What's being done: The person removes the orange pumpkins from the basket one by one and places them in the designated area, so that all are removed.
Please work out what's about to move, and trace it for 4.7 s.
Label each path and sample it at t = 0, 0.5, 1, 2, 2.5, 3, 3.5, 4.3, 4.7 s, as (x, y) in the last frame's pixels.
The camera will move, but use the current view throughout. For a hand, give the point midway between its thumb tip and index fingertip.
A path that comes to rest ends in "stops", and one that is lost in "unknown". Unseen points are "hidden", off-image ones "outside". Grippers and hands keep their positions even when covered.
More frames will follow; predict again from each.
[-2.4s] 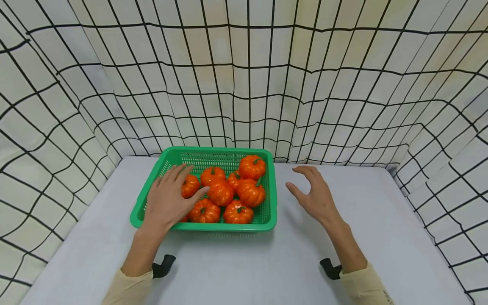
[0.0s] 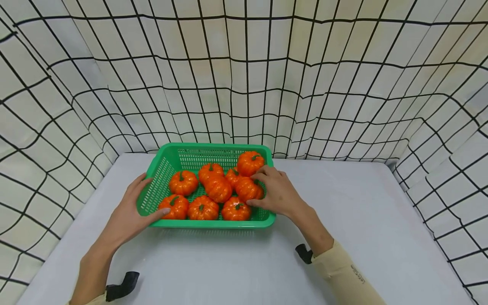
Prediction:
small orange pumpkin: (249, 190) (249, 190) (249, 185) (275, 172) (291, 169) (300, 170) (303, 167) (301, 169) (300, 171)
right hand: (240, 190) (239, 188) (239, 186) (264, 171) (276, 167) (286, 170) (291, 166) (293, 168) (292, 171)

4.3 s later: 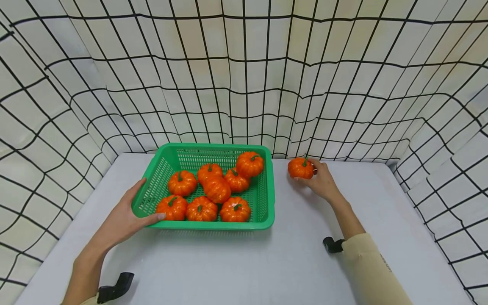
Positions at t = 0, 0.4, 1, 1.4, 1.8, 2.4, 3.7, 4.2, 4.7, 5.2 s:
right hand: (292, 169) (292, 171) (290, 173) (293, 168) (289, 161) (272, 162) (250, 165) (245, 165) stops

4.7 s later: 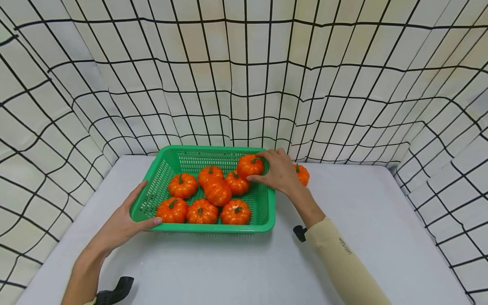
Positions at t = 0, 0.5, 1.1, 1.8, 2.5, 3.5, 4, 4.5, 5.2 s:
small orange pumpkin: (250, 167) (251, 166) (254, 162) (266, 159) (286, 159) (315, 163) (318, 166) (323, 170) (322, 176)
right hand: (243, 167) (242, 166) (245, 161) (255, 157) (276, 158) (307, 161) (311, 165) (317, 170) (316, 175)

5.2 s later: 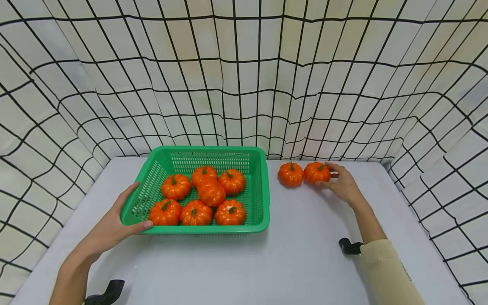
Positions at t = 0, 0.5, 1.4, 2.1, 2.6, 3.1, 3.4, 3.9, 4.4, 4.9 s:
right hand: (311, 173) (312, 175) (300, 160) (280, 167) (263, 173) (248, 181) (239, 189) (228, 201) (223, 208) (223, 209)

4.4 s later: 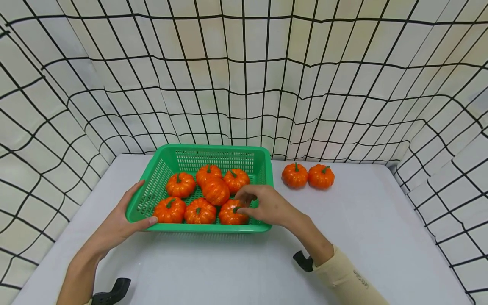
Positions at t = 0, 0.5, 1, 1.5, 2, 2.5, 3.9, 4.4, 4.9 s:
small orange pumpkin: (234, 213) (234, 212) (235, 211) (240, 198) (249, 188) (263, 179) (325, 165) (338, 166) (346, 166)
right hand: (228, 207) (227, 208) (229, 205) (237, 189) (247, 179) (264, 171) (327, 160) (340, 160) (347, 161)

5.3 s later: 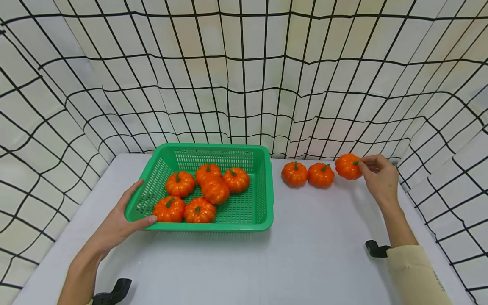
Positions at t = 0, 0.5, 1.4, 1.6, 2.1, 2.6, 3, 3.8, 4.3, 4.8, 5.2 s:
small orange pumpkin: (349, 167) (349, 173) (347, 177) stops
right hand: (350, 162) (348, 166) (345, 170) (346, 169) (335, 161) (314, 159) (298, 161) (276, 168) (258, 176) (243, 180) (233, 182)

